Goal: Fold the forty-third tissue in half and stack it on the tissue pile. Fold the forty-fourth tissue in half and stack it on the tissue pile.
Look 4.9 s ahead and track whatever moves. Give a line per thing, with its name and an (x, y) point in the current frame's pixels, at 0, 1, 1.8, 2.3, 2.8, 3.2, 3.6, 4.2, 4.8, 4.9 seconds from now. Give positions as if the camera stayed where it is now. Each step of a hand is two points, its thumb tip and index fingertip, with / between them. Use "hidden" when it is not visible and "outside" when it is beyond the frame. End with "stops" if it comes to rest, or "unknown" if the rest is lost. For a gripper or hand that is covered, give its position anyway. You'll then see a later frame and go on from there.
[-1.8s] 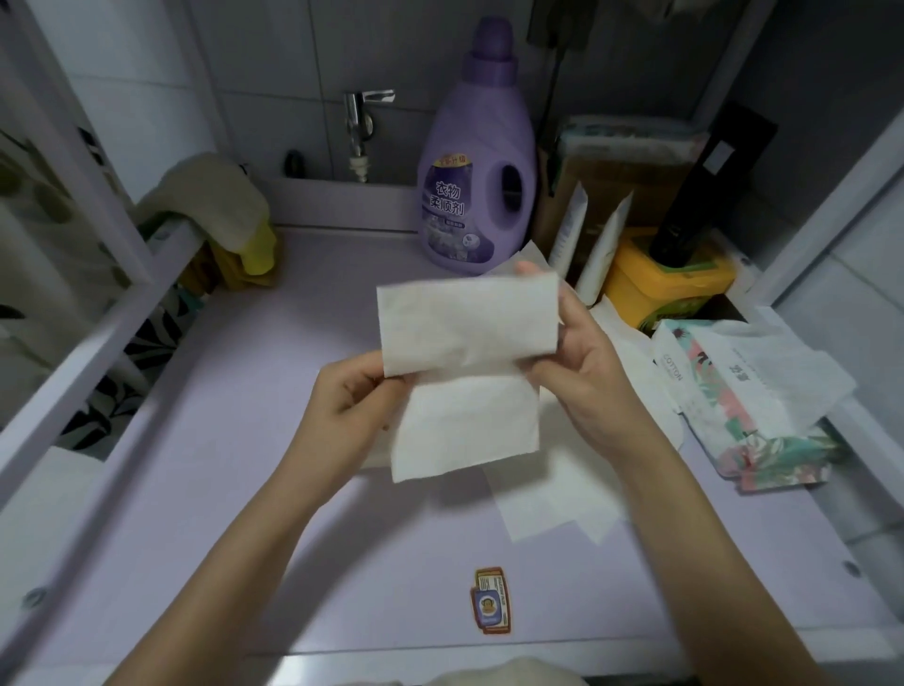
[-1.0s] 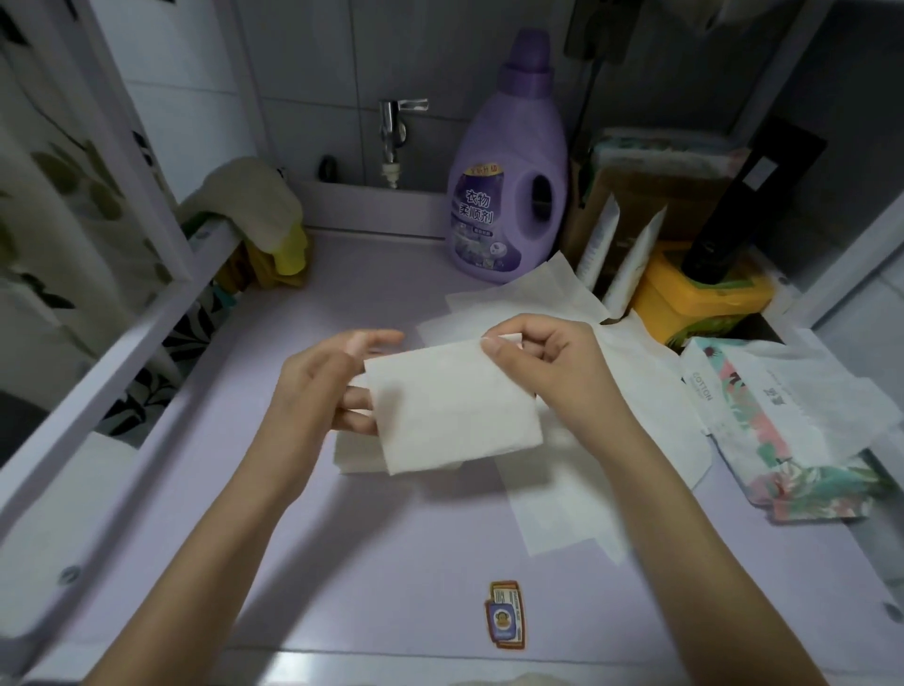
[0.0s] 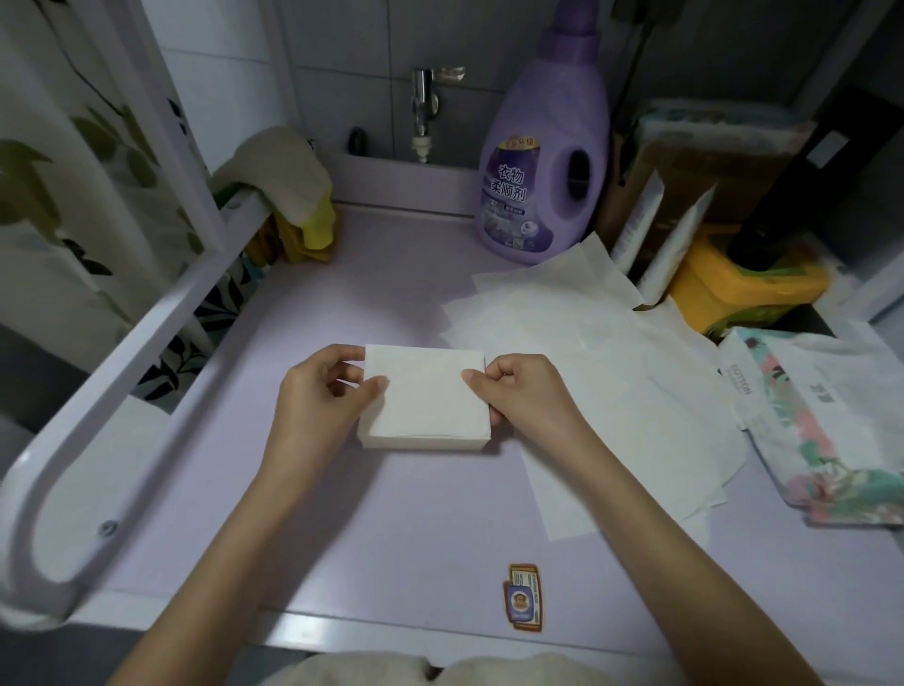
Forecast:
white tissue: (650, 417) (650, 417) (650, 417) (667, 443) hidden hidden hidden hidden (507, 408) (489, 404)
left hand: (380, 378)/(373, 356) (382, 384)/(355, 338) (455, 406)/(459, 356) (501, 408)/(512, 387) (568, 421)/(542, 330) (572, 391)/(589, 336) (556, 386)/(587, 363) (515, 356)/(524, 330) (402, 368)/(480, 343) (398, 364)/(450, 302)
right hand: (465, 368)/(492, 402) (461, 379)/(491, 390) (627, 402)/(651, 365) (639, 402)/(632, 401) (635, 343)/(648, 340) (591, 341)/(604, 342) (551, 369)/(550, 365) (612, 325)/(597, 306) (555, 319)/(514, 333) (522, 319)/(519, 343)

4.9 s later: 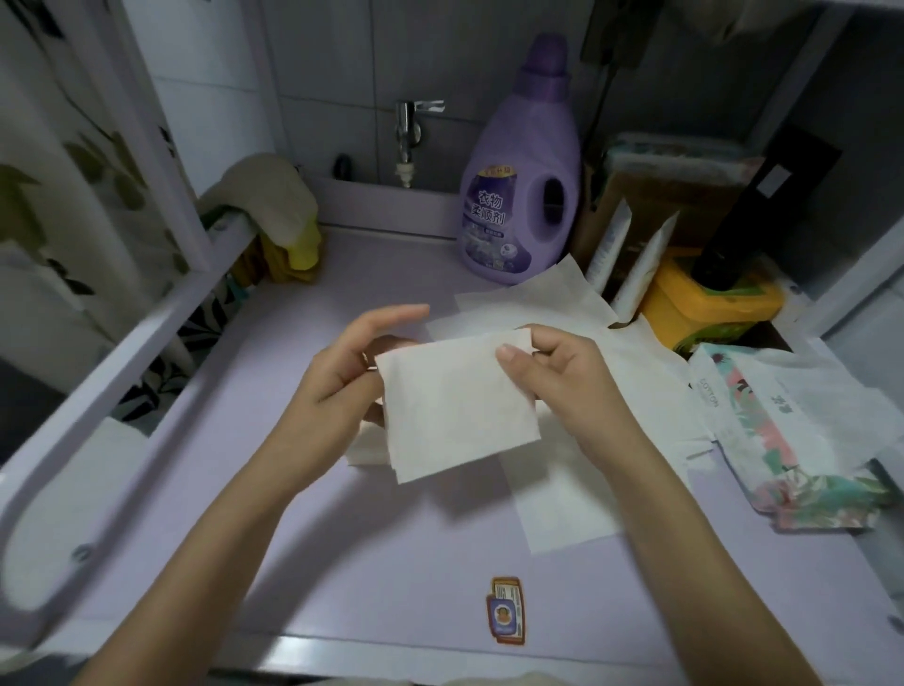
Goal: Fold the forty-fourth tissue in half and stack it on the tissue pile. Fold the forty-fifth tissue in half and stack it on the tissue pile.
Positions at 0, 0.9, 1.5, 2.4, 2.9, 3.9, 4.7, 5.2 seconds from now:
white tissue: (459, 405) (407, 406) (407, 406) (439, 408) (439, 408) (439, 408) hidden hidden
white tissue: hidden (595, 451) (595, 451) (595, 451) (598, 453) (543, 365) (399, 403) (384, 389)
left hand: (381, 380)/(430, 319) (370, 400)/(354, 399) (371, 401)/(351, 393) (372, 378)/(333, 336) (441, 376)/(433, 327) (455, 351)/(467, 355) (377, 339)/(378, 377) (358, 388)/(356, 394)
right hand: (499, 335)/(497, 359) (446, 382)/(473, 420) (446, 388)/(472, 421) (520, 374)/(521, 336) (591, 399)/(544, 390) (553, 316)/(548, 308) (467, 346)/(458, 355) (442, 381)/(476, 404)

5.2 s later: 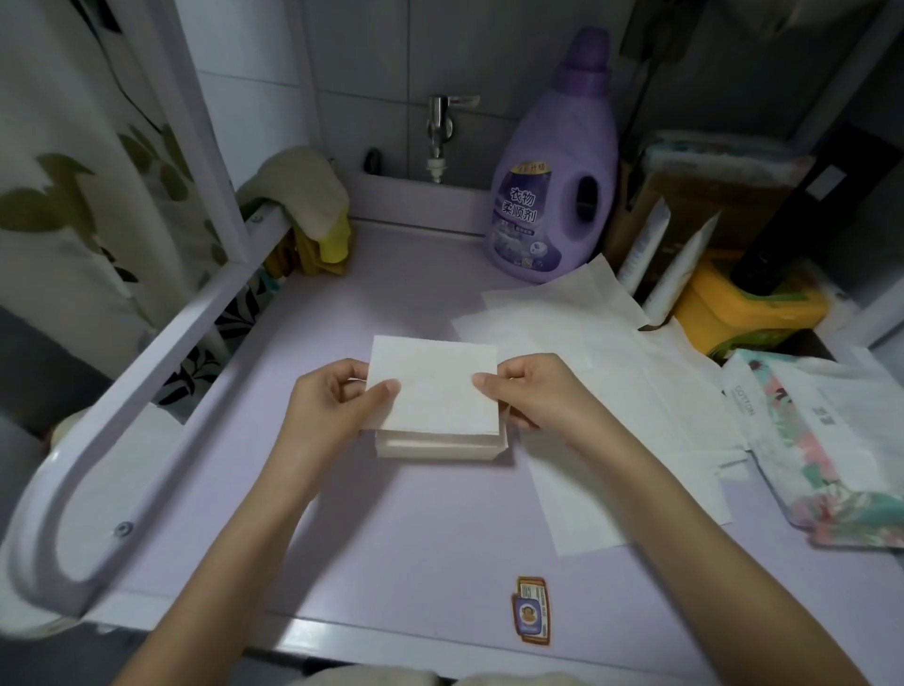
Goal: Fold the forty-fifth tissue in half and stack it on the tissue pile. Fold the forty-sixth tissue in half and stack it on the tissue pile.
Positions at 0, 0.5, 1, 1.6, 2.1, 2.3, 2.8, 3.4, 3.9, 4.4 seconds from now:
white tissue: (432, 385) (445, 400) (447, 401) (478, 405) (478, 405) (478, 405) (478, 405) hidden hidden hidden
white tissue: hidden (628, 452) (628, 452) (628, 452) (628, 452) (627, 455) (584, 350) (491, 404) (452, 392) (446, 402)
left hand: (391, 381)/(388, 388) (398, 403)/(383, 396) (398, 407)/(381, 392) (400, 375)/(395, 348) (456, 376)/(435, 320) (470, 377)/(461, 324) (537, 391)/(530, 350) (460, 378)/(473, 344) (401, 369)/(412, 370) (393, 368)/(381, 403)
right hand: (473, 378)/(507, 403) (479, 393)/(513, 417) (476, 396)/(505, 413) (486, 387)/(496, 361) (626, 388)/(597, 367) (625, 370)/(608, 362) (596, 304)/(586, 280) (526, 349)/(512, 349) (488, 347)/(496, 368) (475, 367)/(502, 400)

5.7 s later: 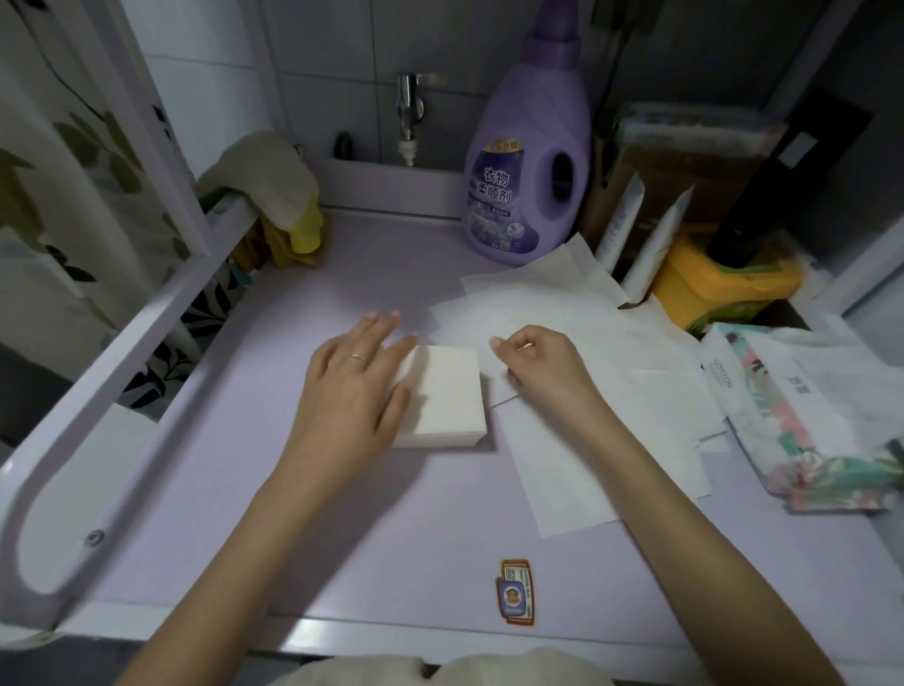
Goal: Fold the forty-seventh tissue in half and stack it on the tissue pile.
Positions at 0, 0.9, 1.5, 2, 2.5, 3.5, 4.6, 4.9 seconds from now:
white tissue: (579, 460) (594, 428) (563, 323) (501, 358) (462, 352) (410, 385) (440, 385) (440, 385)
left hand: (404, 375)/(407, 342) (436, 390)/(419, 343) (519, 388)/(460, 261) (445, 337)/(457, 329) (427, 347)/(402, 337) (369, 379)/(351, 403) (382, 342)/(331, 294) (420, 353)/(411, 303)
right hand: (490, 336)/(504, 358) (594, 352)/(599, 355) (587, 289)/(559, 267) (507, 341)/(508, 307) (497, 312)/(493, 317) (460, 357)/(482, 394) (538, 383)/(538, 341) (557, 363)/(550, 360)

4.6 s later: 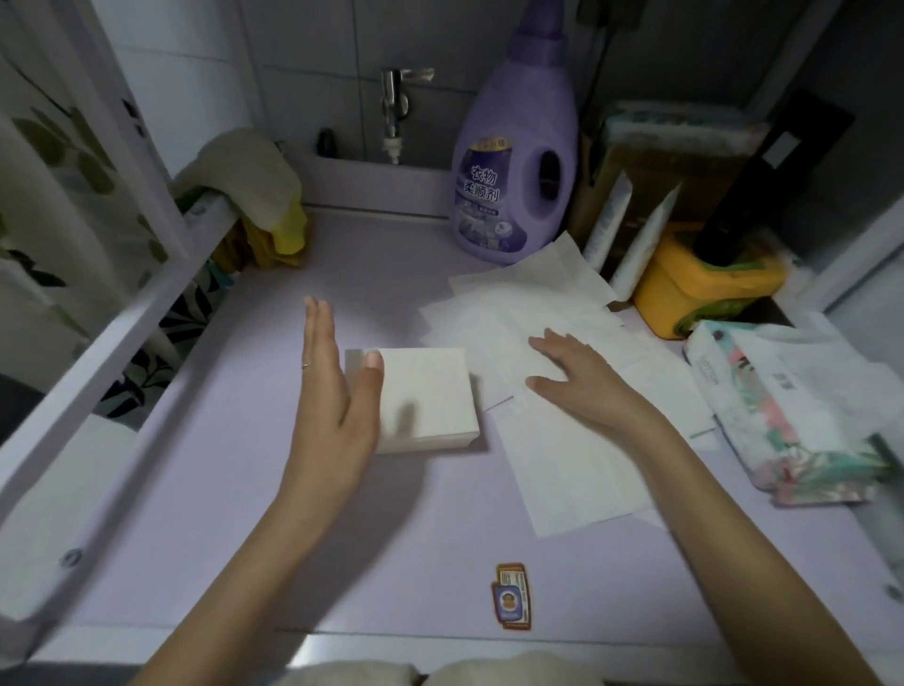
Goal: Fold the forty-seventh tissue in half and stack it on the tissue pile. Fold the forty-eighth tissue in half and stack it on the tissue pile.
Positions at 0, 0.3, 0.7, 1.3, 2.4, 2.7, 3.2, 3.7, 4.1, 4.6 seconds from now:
white tissue: (576, 450) (576, 450) (592, 389) (612, 307) (480, 348) (465, 406) (527, 407) (587, 383) (536, 368) (456, 393)
white tissue: hidden hidden hidden (640, 215) (563, 259) (534, 309) (572, 294) (630, 431) (614, 419) (631, 431)
left hand: (373, 347)/(319, 297) (412, 357)/(401, 306) (462, 369)/(473, 352) (542, 320)/(550, 271) (448, 273)/(470, 303) (443, 301)/(470, 333) (487, 339)/(498, 355) (564, 334)/(590, 345) (504, 302)/(523, 330) (388, 311)/(426, 316)
right hand: (530, 383)/(529, 341) (549, 362)/(541, 360) (608, 298)/(603, 300) (685, 183)/(685, 162) (564, 265)/(573, 228) (555, 318)/(559, 310) (599, 313)/(600, 306) (632, 378)/(610, 383) (664, 414)/(672, 401) (516, 357)/(504, 345)

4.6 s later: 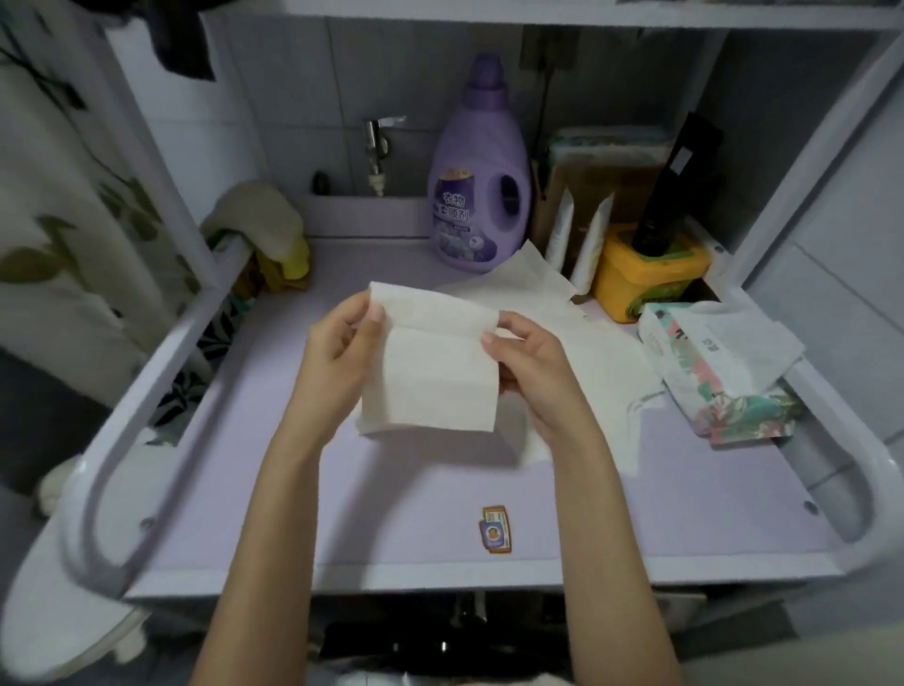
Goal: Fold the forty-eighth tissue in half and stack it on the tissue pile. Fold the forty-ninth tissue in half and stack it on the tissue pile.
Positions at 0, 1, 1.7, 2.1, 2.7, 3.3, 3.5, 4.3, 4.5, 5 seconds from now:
white tissue: (432, 359) (395, 385) (403, 354) (398, 367) (396, 361) (402, 374) (402, 374) (405, 378) stops
left hand: (380, 306)/(407, 307) (355, 356)/(382, 343) (307, 315)/(321, 279) (360, 341)/(367, 342) (340, 362)/(346, 370) (347, 378)/(350, 388) (346, 379)/(349, 390) (348, 364)/(338, 356) (357, 353)/(354, 345) (354, 339)/(336, 328)
right hand: (480, 336)/(470, 327) (463, 336)/(436, 323) (422, 317)/(422, 318) (406, 318)/(405, 320) (430, 346)/(434, 349) (436, 358)/(442, 357) (436, 359)/(444, 352) (452, 357)/(467, 324) (444, 343)/(447, 341) (487, 346)/(494, 325)

